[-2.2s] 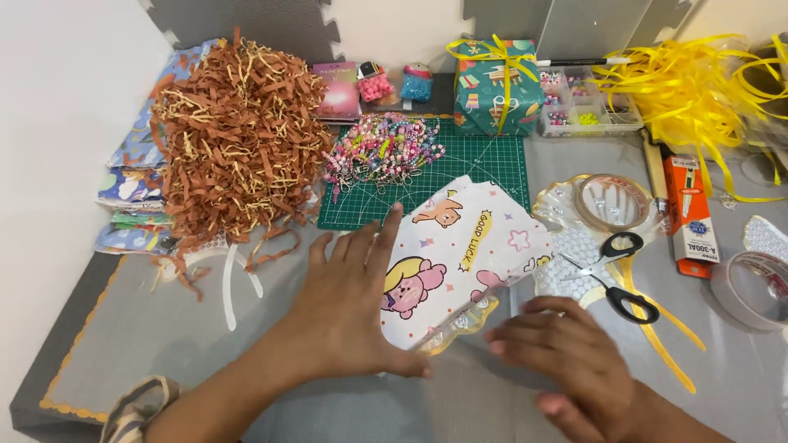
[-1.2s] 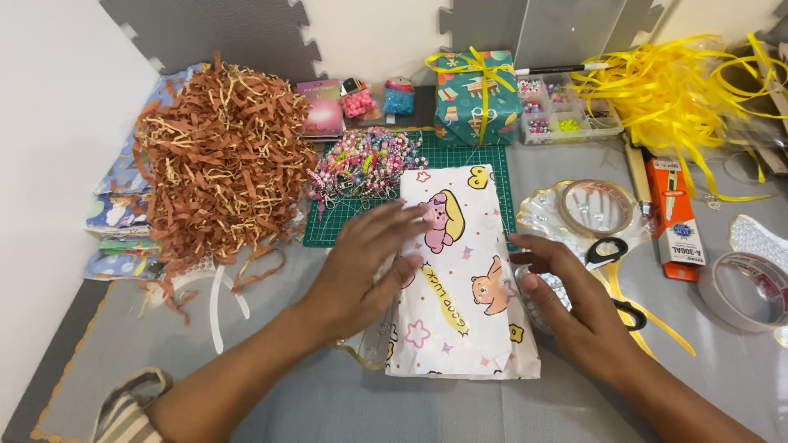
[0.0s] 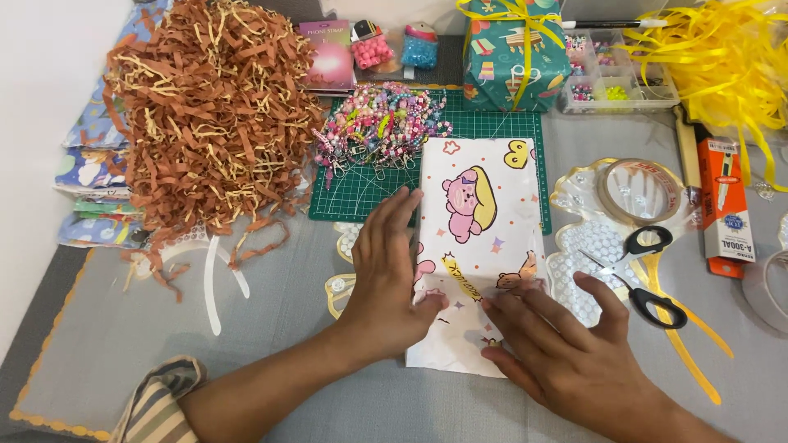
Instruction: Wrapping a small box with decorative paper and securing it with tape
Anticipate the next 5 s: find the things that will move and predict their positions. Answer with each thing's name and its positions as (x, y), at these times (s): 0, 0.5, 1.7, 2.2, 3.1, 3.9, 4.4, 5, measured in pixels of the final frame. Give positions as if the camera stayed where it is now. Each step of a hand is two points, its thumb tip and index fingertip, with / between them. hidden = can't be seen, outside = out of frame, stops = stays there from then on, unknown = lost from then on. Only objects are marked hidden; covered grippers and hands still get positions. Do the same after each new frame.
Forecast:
box wrapped in white cartoon bear paper: (478, 228) (480, 227) (483, 226) (479, 229) (481, 220) (479, 215) stops
left hand: (443, 297)/(416, 199) (439, 283)/(414, 241) (442, 318)/(399, 310) (422, 312)/(399, 328) (452, 325)/(438, 321) (502, 353)/(507, 277) (517, 393)/(506, 289) (534, 394)/(518, 290)
right hand: (483, 347)/(488, 304) (467, 400)/(482, 302) (465, 342)/(468, 315) (428, 260)/(415, 266) (440, 364)/(453, 291) (524, 303)/(570, 299) (542, 291)/(573, 303) (529, 298)/(546, 305)

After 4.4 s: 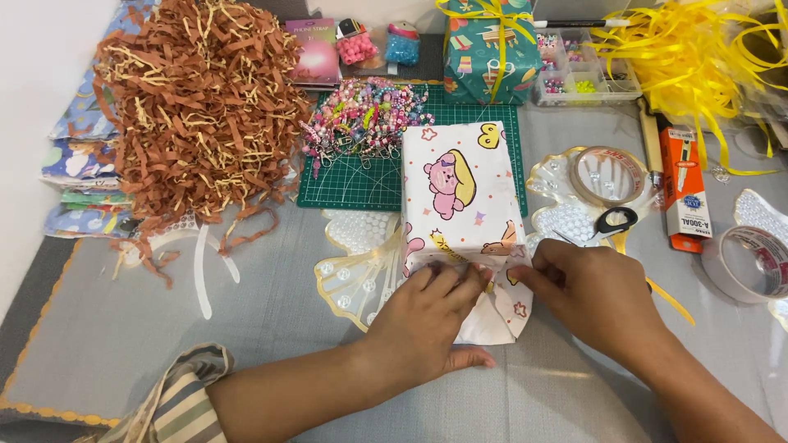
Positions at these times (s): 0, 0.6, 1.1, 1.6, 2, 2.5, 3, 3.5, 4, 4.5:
left hand: (497, 367)/(485, 271) (512, 365)/(496, 271) (503, 379)/(488, 275) (506, 391)/(489, 290) (509, 411)/(475, 310) (494, 404)/(462, 357) (512, 395)/(468, 282) (510, 377)/(469, 272) (505, 383)/(471, 271) (507, 390)/(473, 274)
right hand: (519, 272)/(548, 283) (507, 279)/(523, 285) (523, 285)/(492, 274) (505, 283)/(485, 276) (485, 270)/(484, 269) (476, 275)/(475, 264) (472, 296)/(467, 259) (506, 300)/(472, 271) (515, 292)/(487, 262) (497, 258)/(528, 219)

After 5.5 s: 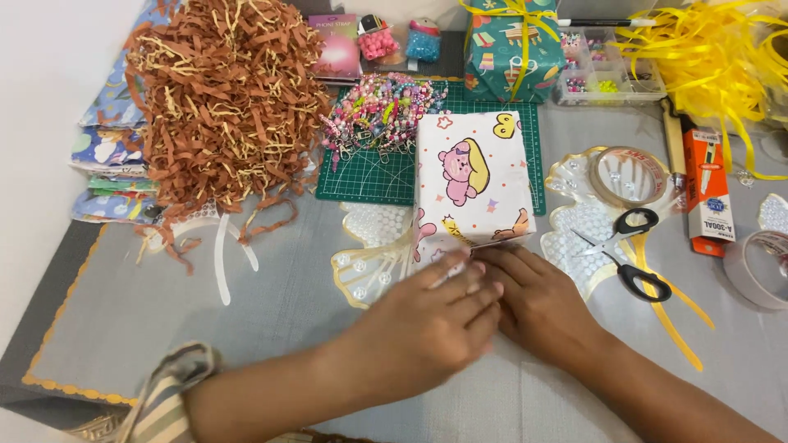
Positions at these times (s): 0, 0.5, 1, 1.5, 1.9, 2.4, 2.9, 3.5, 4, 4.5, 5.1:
left hand: (491, 323)/(497, 304) (418, 238)/(431, 244) (440, 241)/(432, 248) (420, 273)/(426, 273) (436, 253)/(473, 242) (446, 263)/(437, 237) (429, 286)/(411, 290) (420, 303)/(406, 307) (449, 285)/(403, 296) (424, 262)/(402, 289) (432, 284)/(423, 269)
right hand: (484, 290)/(472, 265) (491, 292)/(465, 260) (506, 304)/(466, 260) (503, 301)/(461, 257) (481, 289)/(445, 258) (499, 303)/(441, 260) (491, 301)/(436, 267) (489, 301)/(434, 264) (486, 300)/(437, 267) (482, 300)/(432, 263) (492, 298)/(456, 269)

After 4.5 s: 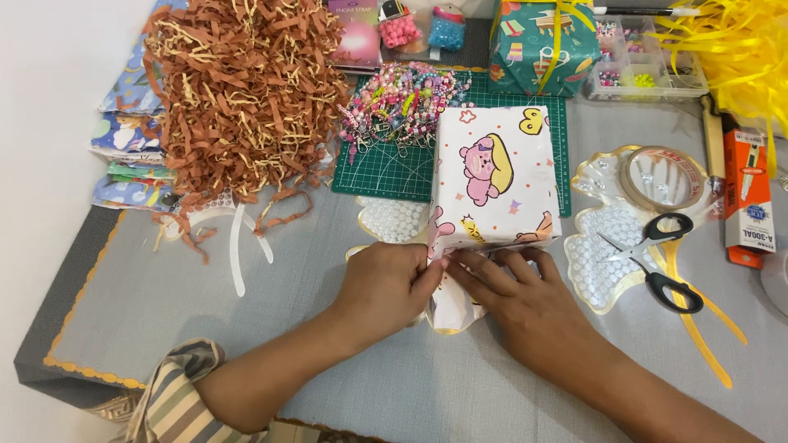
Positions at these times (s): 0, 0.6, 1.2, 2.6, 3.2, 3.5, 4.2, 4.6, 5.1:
left hand: (441, 262)/(417, 288) (449, 285)/(440, 269) (471, 249)/(462, 261) (448, 235)/(468, 223) (450, 245)/(467, 226) (466, 239)/(468, 218) (465, 264)/(488, 264) (470, 253)/(484, 259) (477, 254)/(474, 265)
right hand: (499, 302)/(449, 263) (510, 301)/(473, 270) (503, 306)/(469, 278) (468, 271)/(469, 263) (469, 287)/(468, 283) (468, 285)/(464, 287) (516, 295)/(489, 274) (521, 292)/(483, 276) (522, 296)/(500, 301)

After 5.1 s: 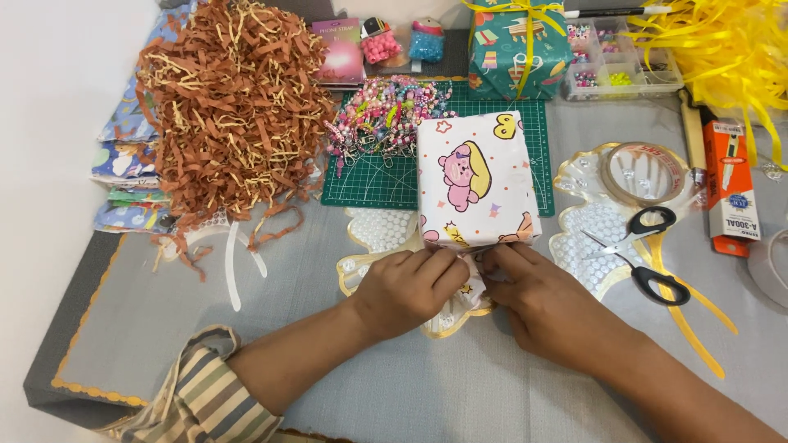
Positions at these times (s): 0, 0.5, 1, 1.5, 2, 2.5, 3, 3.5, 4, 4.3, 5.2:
left hand: (459, 258)/(456, 269) (493, 331)/(482, 269) (474, 318)/(481, 272) (477, 332)/(486, 271) (477, 333)/(480, 277) (472, 328)/(460, 265) (474, 330)/(480, 275) (474, 372)/(489, 283) (455, 298)/(459, 278) (464, 316)/(464, 278) (478, 355)/(496, 317)
right hand: (507, 297)/(486, 303) (554, 317)/(487, 304) (546, 293)/(506, 296) (517, 283)/(508, 288) (494, 293)/(476, 279) (492, 301)/(485, 291) (502, 310)/(487, 309) (507, 286)/(477, 255) (513, 294)/(476, 257) (519, 298)/(478, 260) (520, 298)/(493, 286)

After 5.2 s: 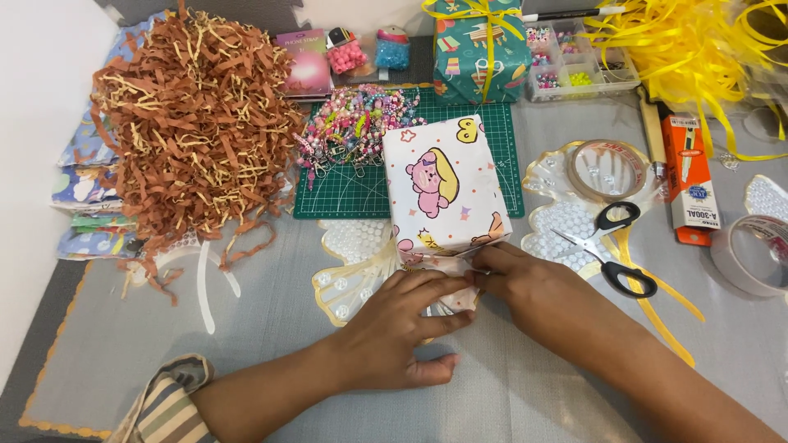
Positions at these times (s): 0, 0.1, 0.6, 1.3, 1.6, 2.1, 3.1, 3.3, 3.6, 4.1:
left hand: (457, 359)/(473, 320) (455, 358)/(473, 321) (447, 308)/(459, 294) (447, 302)/(450, 291) (448, 303)/(448, 296) (454, 317)/(445, 300) (461, 316)/(460, 304) (465, 345)/(467, 309) (459, 356)/(465, 312) (455, 355)/(466, 310)
right hand: (497, 298)/(471, 289) (497, 298)/(475, 289) (488, 292)/(467, 277) (483, 304)/(464, 293) (478, 303)/(468, 293) (471, 306)/(468, 297) (467, 301)/(484, 306) (482, 311)/(480, 309) (511, 306)/(472, 309) (502, 296)/(480, 281)

